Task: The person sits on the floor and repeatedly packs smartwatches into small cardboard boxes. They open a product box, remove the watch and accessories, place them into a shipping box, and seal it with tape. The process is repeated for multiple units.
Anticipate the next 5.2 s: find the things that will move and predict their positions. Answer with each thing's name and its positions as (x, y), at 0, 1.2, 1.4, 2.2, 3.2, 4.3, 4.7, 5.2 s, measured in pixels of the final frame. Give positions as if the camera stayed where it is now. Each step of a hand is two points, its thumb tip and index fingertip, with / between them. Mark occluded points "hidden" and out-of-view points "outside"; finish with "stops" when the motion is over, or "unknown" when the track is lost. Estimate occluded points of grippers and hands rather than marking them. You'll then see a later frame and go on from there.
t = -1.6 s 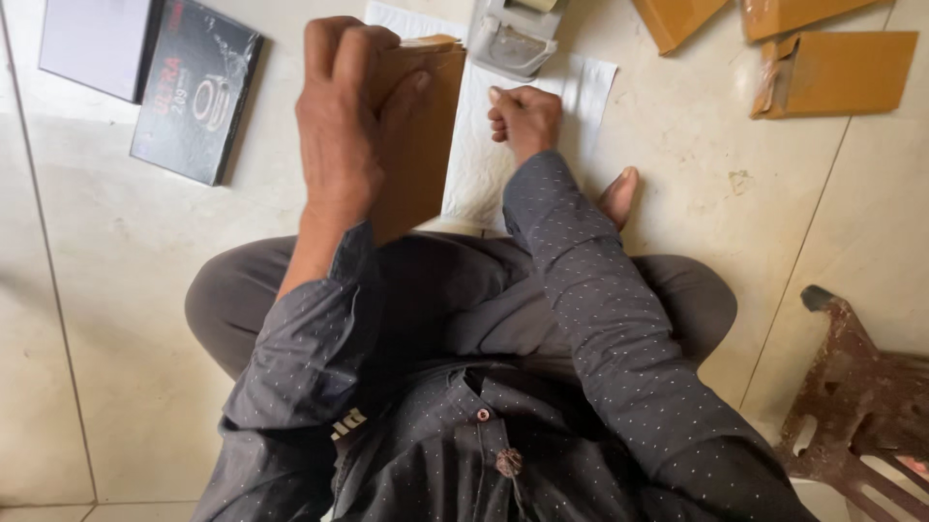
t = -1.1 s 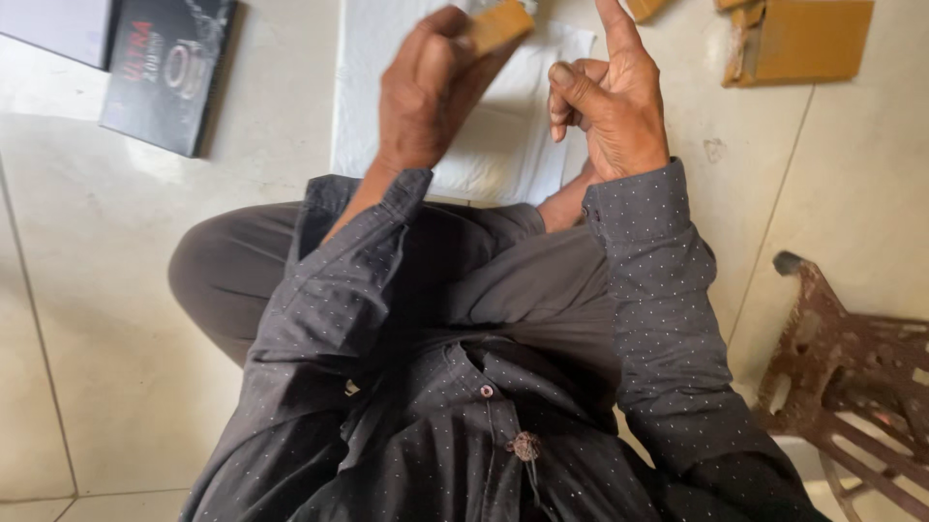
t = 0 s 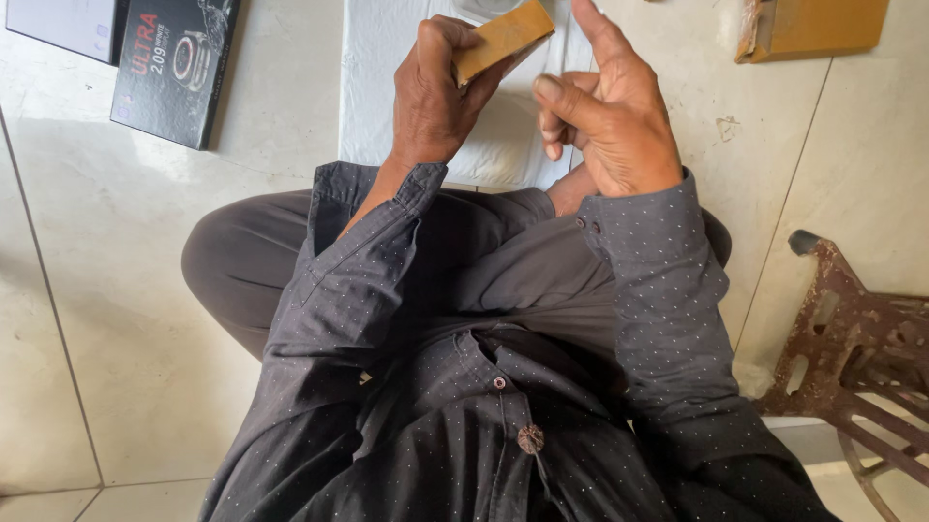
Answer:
brown cardboard shipping box: (501, 51) (501, 71) (498, 79) (482, 89) (498, 78) (481, 85) (476, 96) (485, 93)
left hand: (501, 66)/(461, 41) (508, 89)/(468, 45) (536, 67)/(471, 69) (418, 32)/(400, 53) (519, 136)/(453, 40) (413, 66)/(391, 42) (428, 85)/(401, 64) unknown
right hand: (542, 86)/(575, 1) (489, 85)/(549, 16) (487, 92)/(525, 45) (530, 72)/(555, 79) (545, 68)/(572, 52) (530, 69)/(562, 54) (533, 78)/(557, 77) (528, 73)/(554, 78)

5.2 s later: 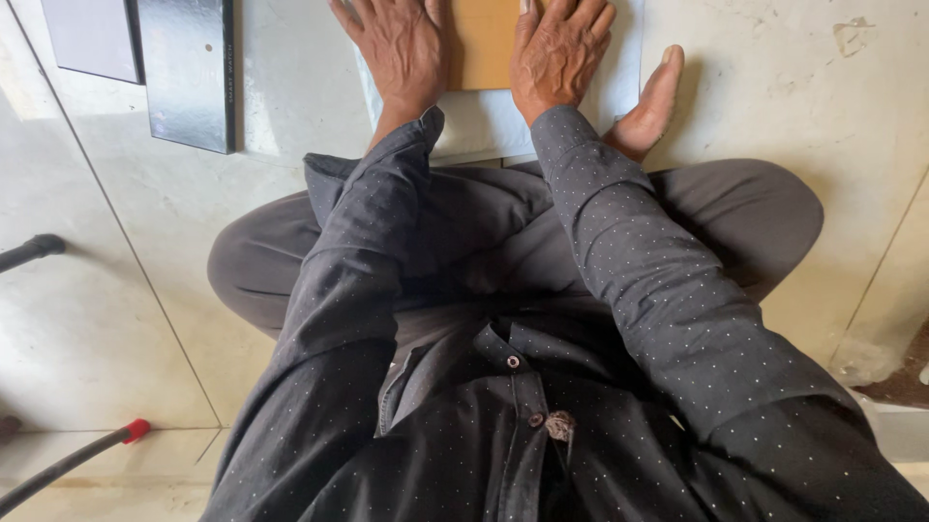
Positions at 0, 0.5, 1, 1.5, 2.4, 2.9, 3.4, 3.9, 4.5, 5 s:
brown cardboard shipping box: (480, 39) (494, 46) (484, 29) (480, 30) (476, 39) (477, 43) outside (493, 48) (490, 41) (494, 24)
right hand: (527, 5)/(559, 3) outside (543, 1)/outside outside outside outside outside (502, 22)/outside outside outside

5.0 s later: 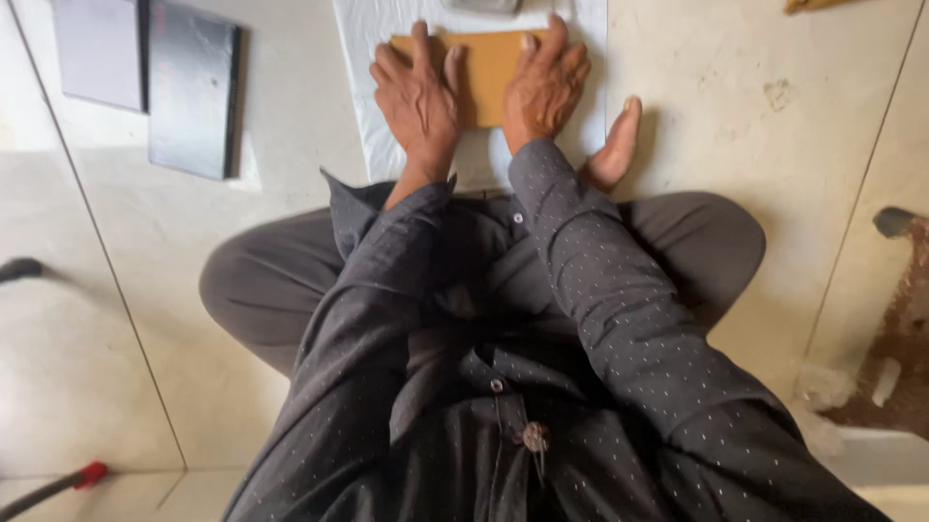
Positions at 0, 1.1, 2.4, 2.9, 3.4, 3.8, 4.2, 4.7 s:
brown cardboard shipping box: (483, 78) (483, 97) (477, 85) (484, 91) stops
left hand: (463, 49)/(415, 23) (421, 84)/(394, 79) (432, 45)/(402, 51) (454, 52)/(419, 58) (461, 57)/(424, 63) (434, 47)/(409, 69) (433, 47)/(416, 73) (473, 56)/(415, 74)
right hand: (527, 40)/(568, 19) (484, 88)/(572, 38) (516, 53)/(562, 26) (518, 42)/(548, 35) (505, 49)/(543, 53) (530, 42)/(554, 35) (517, 43)/(549, 47) (484, 60)/(546, 44)

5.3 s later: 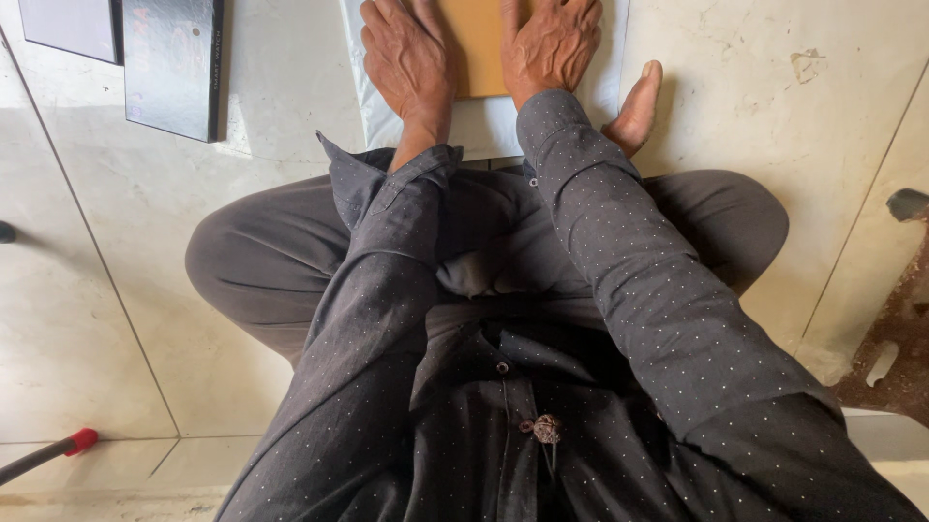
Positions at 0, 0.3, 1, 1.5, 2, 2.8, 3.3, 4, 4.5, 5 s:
brown cardboard shipping box: (478, 48) (482, 44) (479, 49) (483, 47) (487, 99) outside hidden hidden hidden hidden
black Ultra watch box lid: (171, 58) (171, 58) (171, 58) (171, 58) (171, 58) (171, 58) (171, 58) (171, 58) (171, 58) (234, 74)
left hand: outside/(398, 8) outside/(402, 15) (453, 42)/(381, 7) (438, 19)/(394, 33) (481, 77)/outside (415, 96)/(416, 92) outside (465, 141)/(468, 58) (312, 42)/outside (297, 92)/(226, 105)
right hand: outside outside (520, 37)/outside (544, 5)/outside (494, 51)/(526, 29) (516, 8)/(491, 11) (473, 51)/(464, 55) (524, 85)/(525, 93) (511, 112)/(530, 87) (504, 118)/(526, 94)

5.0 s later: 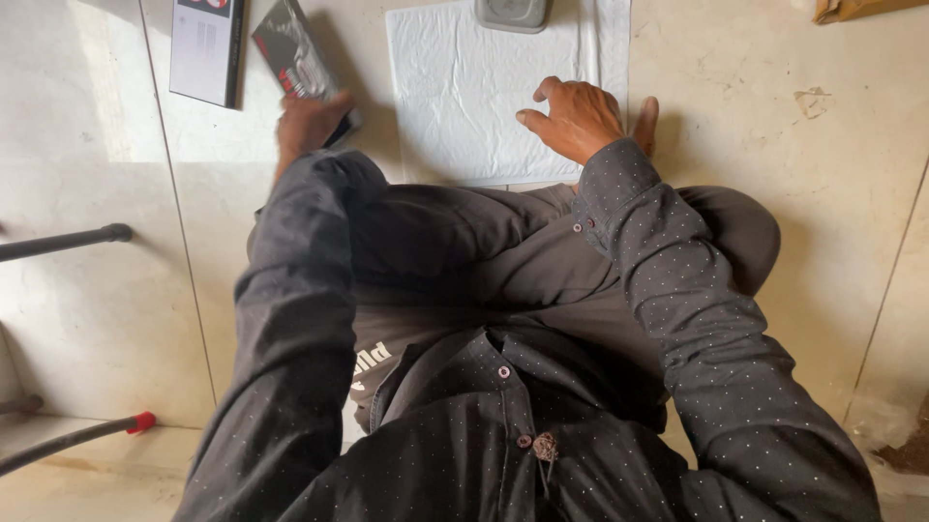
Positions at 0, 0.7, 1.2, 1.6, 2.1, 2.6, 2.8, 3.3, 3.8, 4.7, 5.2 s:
black Ultra watch box lid: (302, 70) (476, 78) (480, 85) (480, 79) (480, 82) (480, 85) (481, 85) (442, 72) (460, 70) (408, 72) (341, 81)
white watch box tray: hidden hidden hidden hidden hidden hidden hidden (496, 97) (505, 97) (505, 48) (517, 60)
smartwatch body: hidden hidden hidden hidden hidden hidden hidden (479, 43) (491, 48) (462, 69) (462, 69)
left hand: (352, 94)/(294, 105) (483, 91)/(466, 86) (501, 109)/(481, 85) (494, 103)/(487, 90) (493, 105)/(484, 103) (490, 108)/(477, 112) (493, 108)/(477, 113) (455, 86)/(443, 79) (453, 95)/(444, 94) (419, 114)/(372, 50) (431, 50)/(418, 44)
right hand: (524, 112)/(546, 94) (500, 105)/(498, 99) (507, 86)/(501, 88) (502, 81)/(497, 80) (504, 86)/(497, 94) (497, 94)/(493, 102) (500, 104)/(496, 95) (528, 94)/(535, 82) (504, 114)/(536, 102) (535, 88)/(540, 69) (542, 47)/(542, 31)

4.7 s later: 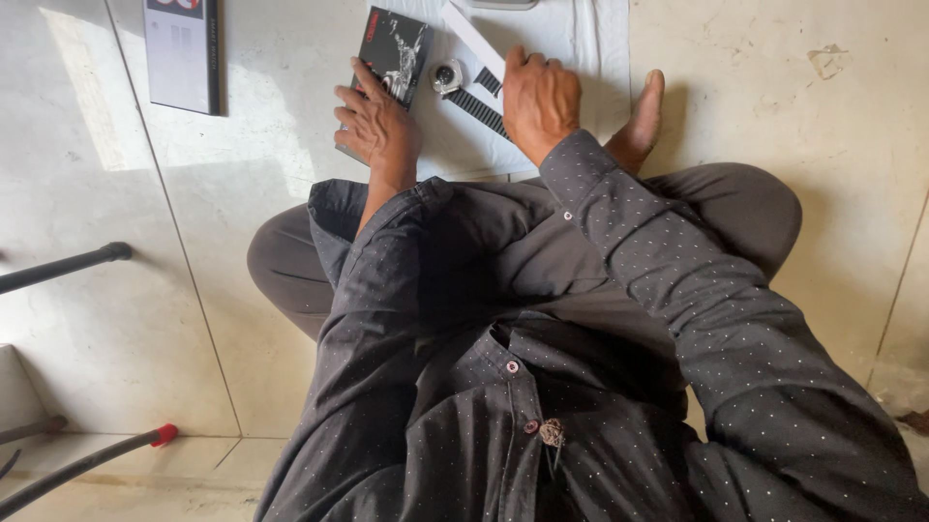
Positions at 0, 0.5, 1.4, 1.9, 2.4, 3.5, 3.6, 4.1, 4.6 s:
black Ultra watch box lid: (385, 80) (313, 101) stops
white watch box tray: (482, 46) (493, 62) (315, 60) (352, 65) (389, 70) (409, 100) (413, 102) stops
smartwatch body: (447, 75) (447, 75) (447, 75) (431, 64) (513, 47) (510, 56) (512, 59) stops
left hand: (402, 120)/(346, 59) (402, 61)/(391, 52) (204, 21)/(225, 40) unknown
right hand: (517, 85)/(521, 65) (518, 47)/(517, 28) (477, 64)/(477, 58) (411, 90)/(393, 45) (488, 37)/(474, 32) outside/(506, 22) outside/(510, 25) (561, 7)/(525, 38) (555, 7)/(514, 32)

